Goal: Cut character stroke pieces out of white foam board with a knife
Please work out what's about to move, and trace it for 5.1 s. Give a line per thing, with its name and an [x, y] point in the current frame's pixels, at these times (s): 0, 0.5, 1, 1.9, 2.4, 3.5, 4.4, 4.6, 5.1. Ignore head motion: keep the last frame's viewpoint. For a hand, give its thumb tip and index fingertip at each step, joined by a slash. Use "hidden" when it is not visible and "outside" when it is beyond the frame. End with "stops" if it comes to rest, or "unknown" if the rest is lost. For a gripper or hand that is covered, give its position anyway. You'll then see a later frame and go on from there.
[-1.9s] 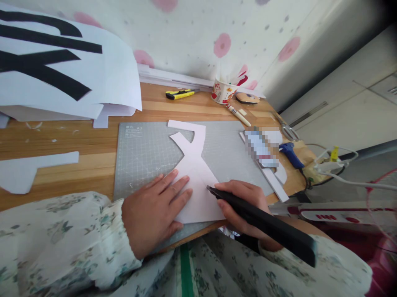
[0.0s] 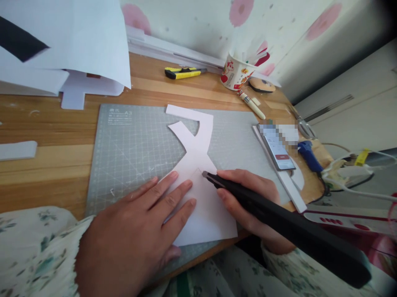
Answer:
black utility knife: [284, 224] [292, 231] [301, 240] [305, 235] [303, 239] [296, 266] outside outside [300, 202]
white foam board character stroke piece: [198, 158] [198, 158] [198, 158] [198, 158] [198, 158] [198, 158] [209, 165] [209, 165] [220, 165]
left hand: [189, 234]/[194, 203] [195, 240]/[194, 202] [196, 243]/[195, 203] [191, 241]/[194, 203] [190, 245]/[194, 202] [186, 237]/[194, 204] [180, 240]/[198, 211] [185, 255]/[198, 210] [184, 231]/[193, 216]
right hand: [222, 191]/[218, 179] [226, 196]/[221, 183] [231, 202]/[226, 187] [238, 201]/[234, 189] [236, 204]/[229, 192] [243, 230]/[236, 212] [261, 252]/[259, 241] [267, 248]/[267, 239] [246, 193]/[240, 185]

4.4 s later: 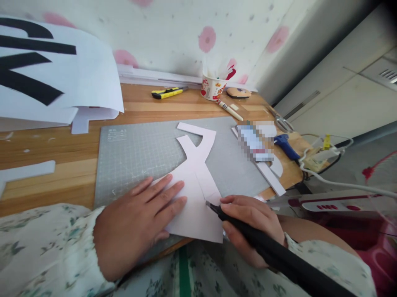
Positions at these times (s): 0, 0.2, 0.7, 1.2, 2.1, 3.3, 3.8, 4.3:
black utility knife: [273, 251] [294, 246] [255, 180] [248, 191] [246, 197] [266, 226] [269, 228] [254, 177]
white foam board character stroke piece: [196, 166] [196, 166] [205, 165] [208, 166] [212, 168] [212, 168] [212, 168] [207, 164]
left hand: [172, 229]/[185, 203] [177, 240]/[185, 202] [170, 215]/[180, 206] [167, 208]/[179, 200] [163, 209]/[181, 200] [161, 208]/[183, 199] [161, 207]/[183, 198] [171, 209]/[177, 179]
right hand: [228, 221]/[222, 211] [229, 215]/[224, 206] [217, 180]/[215, 176] [203, 188]/[199, 179] [201, 190]/[196, 183] [213, 208]/[204, 197] [222, 210]/[216, 196] [226, 184]/[221, 180]

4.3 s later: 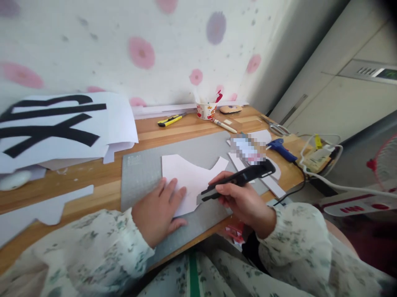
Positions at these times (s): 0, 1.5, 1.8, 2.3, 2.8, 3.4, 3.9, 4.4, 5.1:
black utility knife: [239, 179] [226, 206] stops
white foam board character stroke piece: [210, 175] [205, 150] [205, 151] [226, 140] [212, 148] [230, 142] [228, 139] [213, 146] [186, 170]
notched white foam board offcut: hidden hidden hidden [186, 171] [172, 182] [177, 187] [141, 173] [21, 227] [20, 228]
left hand: [180, 217]/[183, 190] [205, 222]/[213, 198] [188, 206]/[209, 194] [173, 190]/[170, 192] [186, 189]/[181, 167] [188, 201]/[189, 186] [148, 174]/[152, 162] [72, 205]/[79, 199] [205, 197]/[197, 201]
right hand: [217, 188]/[214, 185] [209, 161]/[210, 161] [208, 162]/[207, 164] [221, 153]/[217, 151] [206, 165]/[204, 165] [221, 155]/[218, 158] [229, 152]/[224, 158] [217, 172]/[214, 176] [208, 196]/[207, 179]

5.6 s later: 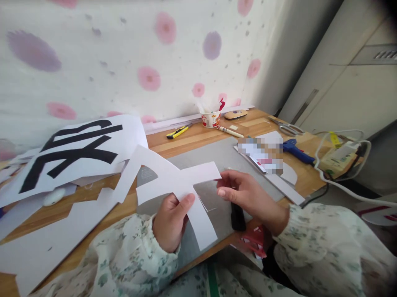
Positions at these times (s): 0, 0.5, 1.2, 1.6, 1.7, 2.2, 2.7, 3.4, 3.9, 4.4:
black utility knife: [237, 214] [237, 214] [237, 214] [237, 214] [236, 208] [246, 183] [231, 200] [219, 192] [219, 196] [219, 199]
white foam board character stroke piece: [182, 181] [184, 186] [186, 187] [179, 182] [178, 181] [181, 181] [187, 185] [186, 189] [189, 191] [189, 192]
left hand: [195, 195]/[197, 199] [197, 200]/[203, 196] [201, 204]/[201, 211] [193, 194]/[193, 203] [193, 194]/[194, 199] [190, 192]/[195, 207] [195, 197]/[202, 224] [193, 204]/[200, 222] [194, 208]/[198, 230] [195, 213]/[198, 232]
right hand: [213, 191]/[213, 185] [204, 188]/[210, 197] [208, 202]/[211, 209] [211, 202]/[215, 197] [216, 192]/[222, 182] [249, 194]/[236, 179] [232, 212]/[216, 188] [211, 198]/[211, 193] [210, 203]/[216, 204] [211, 207]/[210, 203]

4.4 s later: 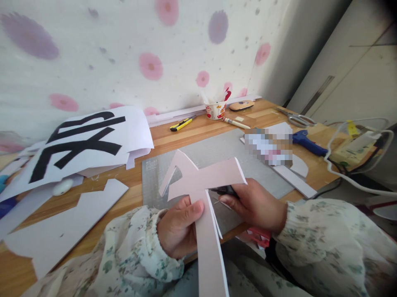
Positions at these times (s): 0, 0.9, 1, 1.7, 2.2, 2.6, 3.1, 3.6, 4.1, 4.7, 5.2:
black utility knife: [226, 191] [239, 225] [238, 225] [228, 206] [228, 209] [228, 209] [225, 201] [227, 199] [236, 192] [233, 188] [228, 192]
white foam board character stroke piece: [197, 181] [193, 178] [194, 179] [201, 190] [202, 195] [203, 196] [200, 189] [195, 183] [195, 181] [195, 184] [196, 187]
left hand: [204, 202]/[206, 222] [200, 198]/[205, 220] [200, 199]/[205, 219] [210, 215]/[222, 234] [211, 225]/[226, 251] [212, 227]/[225, 252] [210, 213]/[221, 239] [202, 205]/[211, 229] [206, 199]/[209, 225] [205, 200]/[210, 221] [206, 204]/[212, 231]
right hand: [219, 198]/[217, 194] [240, 243]/[224, 210] [239, 245]/[223, 211] [222, 219]/[219, 206] [221, 211]/[218, 205] [219, 204]/[218, 204] [218, 206]/[221, 202] [218, 203]/[219, 192] [230, 201]/[228, 193] [226, 193]/[229, 192] [222, 197]/[219, 189]

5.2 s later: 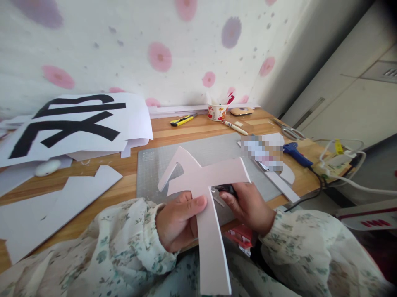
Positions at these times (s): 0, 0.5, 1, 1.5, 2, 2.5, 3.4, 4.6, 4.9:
black utility knife: [226, 189] [231, 202] [229, 191] [229, 197] [234, 194] [229, 193] [230, 193] [258, 187] [252, 194]
white foam board character stroke piece: [198, 180] [200, 180] [200, 179] [201, 183] [200, 179] [200, 180] [200, 180] [189, 173] [192, 177]
left hand: [207, 197]/[210, 222] [210, 198]/[213, 228] [206, 198]/[212, 221] [208, 203]/[212, 225] [208, 199]/[211, 229] [208, 202]/[211, 224] [207, 200]/[209, 220] [209, 191]/[210, 193] [208, 196]/[210, 194]
right hand: [220, 193]/[216, 186] [227, 209]/[221, 209] [222, 193]/[219, 189] [224, 200]/[215, 190] [230, 203]/[221, 196] [222, 195]/[218, 189] [223, 196]/[222, 194] [242, 186]/[241, 187] [232, 184]/[236, 188]

